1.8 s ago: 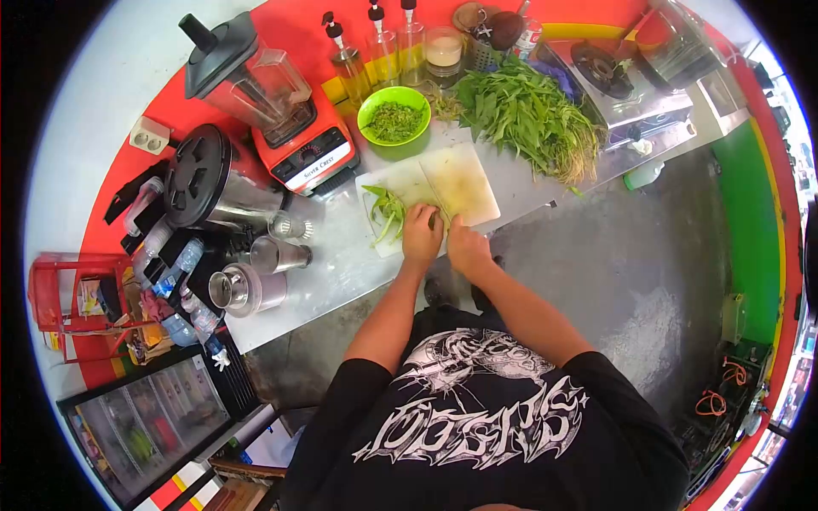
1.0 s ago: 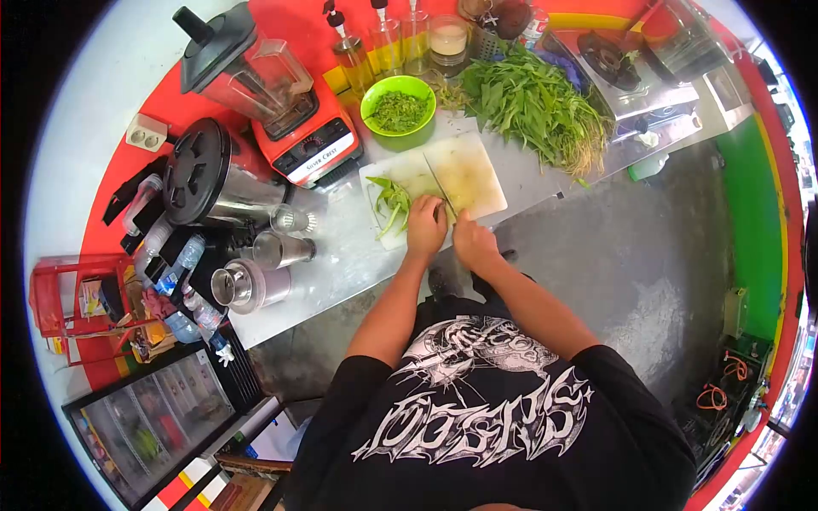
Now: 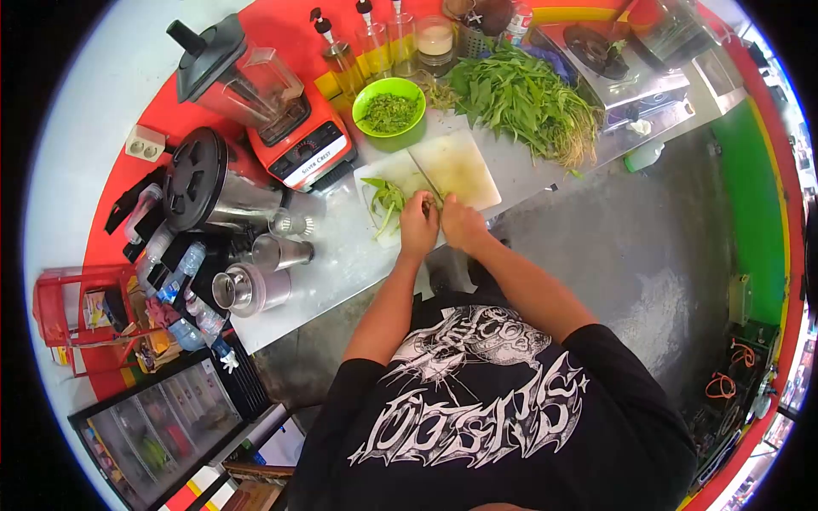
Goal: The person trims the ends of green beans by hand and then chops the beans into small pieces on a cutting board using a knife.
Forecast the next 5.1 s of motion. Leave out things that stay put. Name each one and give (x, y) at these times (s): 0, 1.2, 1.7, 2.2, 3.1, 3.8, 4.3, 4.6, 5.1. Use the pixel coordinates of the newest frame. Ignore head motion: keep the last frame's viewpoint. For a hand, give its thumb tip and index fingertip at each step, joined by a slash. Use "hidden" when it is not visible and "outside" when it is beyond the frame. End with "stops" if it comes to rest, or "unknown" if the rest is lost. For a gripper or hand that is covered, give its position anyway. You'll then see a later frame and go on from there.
kitchen knife: (431, 183) (447, 185) (439, 188) (437, 186) (436, 190) (431, 185) (432, 189) (430, 188) (428, 196)

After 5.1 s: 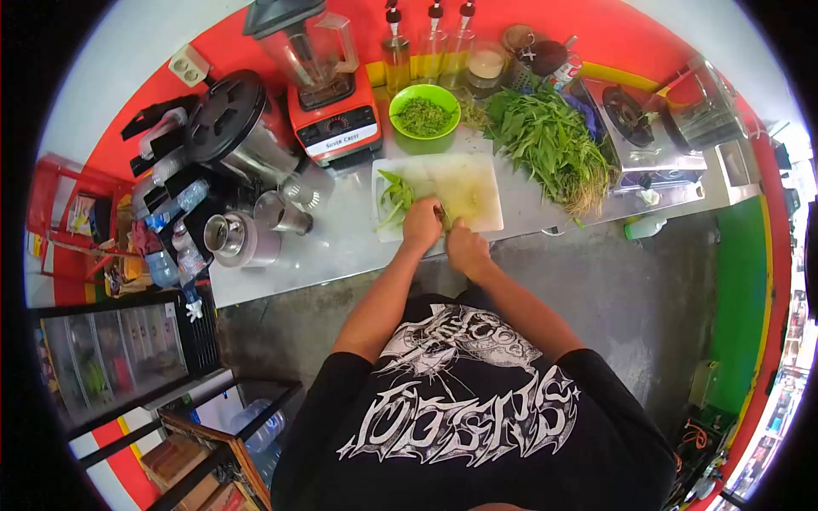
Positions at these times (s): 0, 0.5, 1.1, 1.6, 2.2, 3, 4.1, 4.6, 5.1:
kitchen knife: (437, 204) (438, 200) (439, 205) (434, 199) (434, 202) (471, 190) (463, 192) (460, 186) (459, 193)
small bunch of green stalks: (444, 217) (444, 218) (442, 225) (439, 221) (438, 222) (453, 211) (464, 206) (461, 200) (461, 208)
left hand: (437, 213)/(439, 210) (435, 216)/(438, 214) (432, 218)/(436, 216) (429, 217)/(435, 215) (429, 219)/(430, 216) (451, 210)/(452, 206) (460, 198)/(460, 196) (453, 200)/(456, 198) (452, 201)/(454, 200)
right hand: (455, 238)/(461, 229) (451, 227)/(460, 223) (453, 239)/(460, 233) (448, 236)/(455, 227) (445, 232)/(455, 226) (482, 213)/(490, 208) (469, 219)/(478, 217) (470, 214)/(477, 210) (465, 221)/(475, 217)

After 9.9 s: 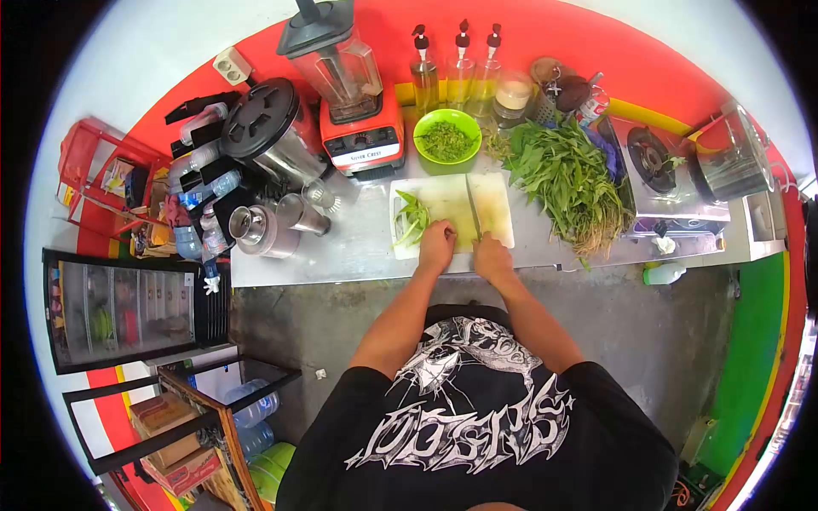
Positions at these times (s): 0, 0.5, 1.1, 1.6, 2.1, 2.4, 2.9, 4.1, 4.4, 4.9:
kitchen knife: (476, 216) (478, 214) (491, 221) (489, 224) (490, 228) (480, 223) (479, 226) (474, 221) stops
small bunch of green stalks: (456, 236) (423, 224) (400, 240) (398, 227) (460, 243) stops
left hand: (454, 233)/(452, 230) (430, 226)/(431, 221) (398, 245)/(394, 240) (395, 232)/(394, 225) (455, 248)/(461, 239) (455, 247)/(464, 234) (455, 241)/(456, 233) stops
right hand: (474, 239)/(486, 240) (478, 241)/(489, 242) (495, 247)/(506, 248) (497, 252)/(503, 252) (496, 255)/(502, 254) (489, 251)/(498, 246) (486, 260)/(496, 258) (477, 251)/(491, 248) (472, 243)/(487, 241) (469, 244)/(483, 244)

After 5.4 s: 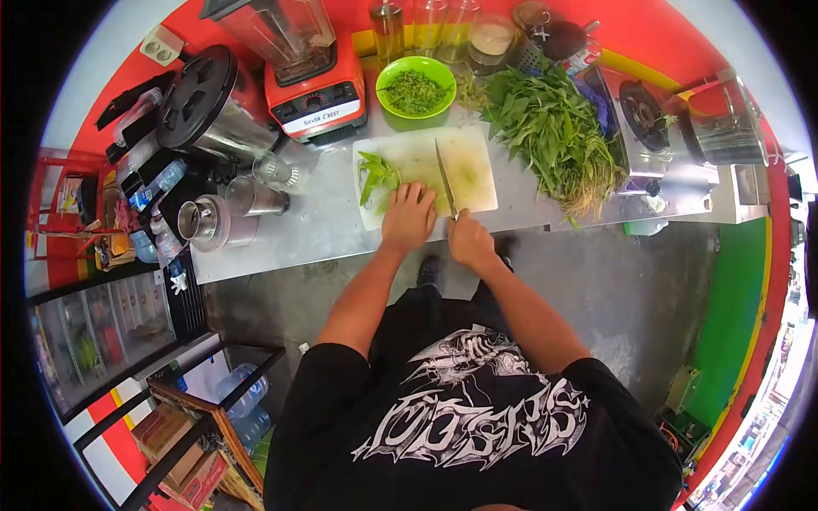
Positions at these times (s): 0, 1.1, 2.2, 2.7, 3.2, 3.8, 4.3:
kitchen knife: (447, 184) (440, 181) (432, 181) (429, 177) (431, 183) (444, 185) (442, 183)

